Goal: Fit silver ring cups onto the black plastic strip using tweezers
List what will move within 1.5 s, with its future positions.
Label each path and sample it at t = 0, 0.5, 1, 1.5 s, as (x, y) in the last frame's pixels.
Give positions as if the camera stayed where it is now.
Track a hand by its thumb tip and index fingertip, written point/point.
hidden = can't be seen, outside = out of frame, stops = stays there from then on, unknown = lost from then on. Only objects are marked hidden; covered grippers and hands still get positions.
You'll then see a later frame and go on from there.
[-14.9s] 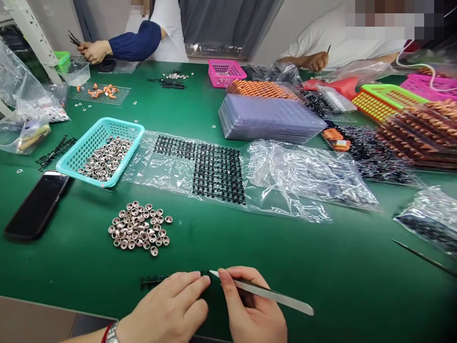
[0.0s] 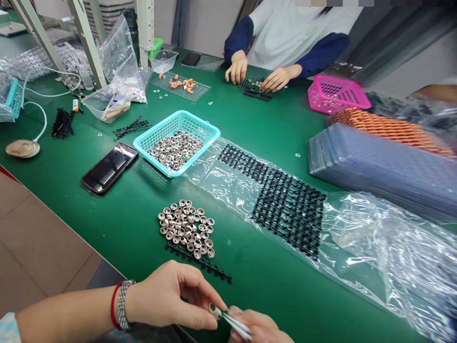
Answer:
metal tweezers: hidden (270, 309) (280, 320) (279, 315)
black plastic strip: (199, 262) (199, 262) (199, 262) (222, 278)
left hand: outside/(227, 316) (202, 274)/(218, 271) (200, 208)/(205, 203) (209, 271)/(210, 274)

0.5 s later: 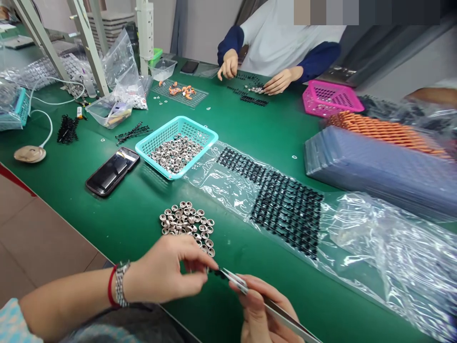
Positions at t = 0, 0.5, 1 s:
metal tweezers: (270, 306) (280, 317) (279, 312)
black plastic strip: (213, 272) (213, 272) (230, 278)
left hand: (203, 272)/(218, 269) (200, 209)/(205, 205) (210, 271)/(211, 274)

